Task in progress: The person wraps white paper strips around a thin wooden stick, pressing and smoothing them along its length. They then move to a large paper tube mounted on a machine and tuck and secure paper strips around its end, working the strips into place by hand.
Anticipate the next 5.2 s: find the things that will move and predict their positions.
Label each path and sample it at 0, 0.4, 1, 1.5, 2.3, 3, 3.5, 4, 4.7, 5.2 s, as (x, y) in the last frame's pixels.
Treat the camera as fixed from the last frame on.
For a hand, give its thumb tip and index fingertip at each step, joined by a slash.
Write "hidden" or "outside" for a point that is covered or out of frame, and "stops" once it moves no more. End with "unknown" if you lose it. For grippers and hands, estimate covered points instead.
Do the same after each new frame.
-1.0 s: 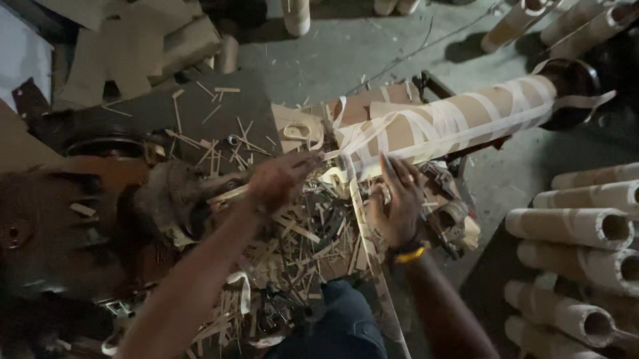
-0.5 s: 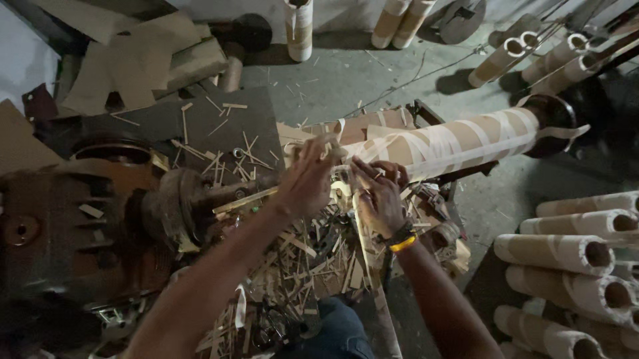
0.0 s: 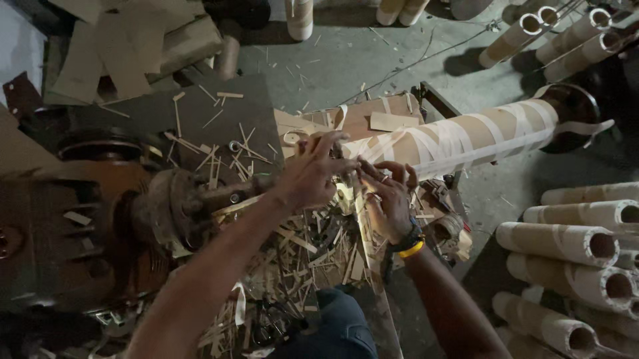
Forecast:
long white paper-wrapped strip: (371, 261) (371, 261) (371, 261) (371, 261) (371, 261) (371, 261) (375, 263) (373, 264) (363, 283) (373, 287)
left hand: (329, 185)/(355, 163) (335, 190)/(356, 167) (331, 188)/(355, 163) (329, 184)/(354, 167) (330, 188)/(351, 169) (330, 190)/(352, 170) (327, 188)/(340, 166) (314, 178)/(340, 165) (291, 182)/(315, 162) (311, 169)/(320, 156)
right hand: (367, 195)/(358, 167) (381, 178)/(379, 158) (372, 201)/(365, 171) (372, 201)/(364, 175) (386, 190)/(378, 178) (391, 172)/(395, 153) (362, 200)/(368, 176) (366, 219)/(367, 194) (341, 220)/(343, 195) (355, 205)/(353, 190)

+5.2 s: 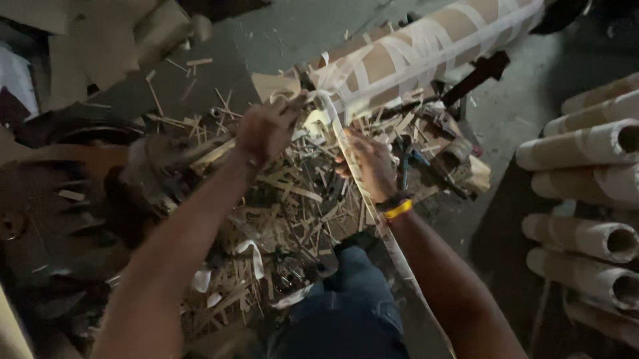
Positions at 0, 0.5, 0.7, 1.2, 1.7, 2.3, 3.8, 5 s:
long white paper-wrapped strip: (379, 221) (382, 214) (383, 220) (395, 221) (398, 219) (400, 215) (393, 213) (389, 213)
left hand: (295, 117)/(301, 102) (299, 115)/(315, 101) (303, 115)/(317, 98) (310, 114)/(322, 105) (311, 111)/(321, 104) (311, 113)/(321, 105) (375, 161)/(372, 165) (361, 140)/(364, 146)
right hand: (348, 146)/(344, 132) (354, 136)/(353, 139) (353, 137)/(354, 137) (373, 155)/(362, 155) (375, 155)/(366, 158) (385, 167)/(379, 168) (378, 174)/(376, 170) (370, 174)/(374, 167)

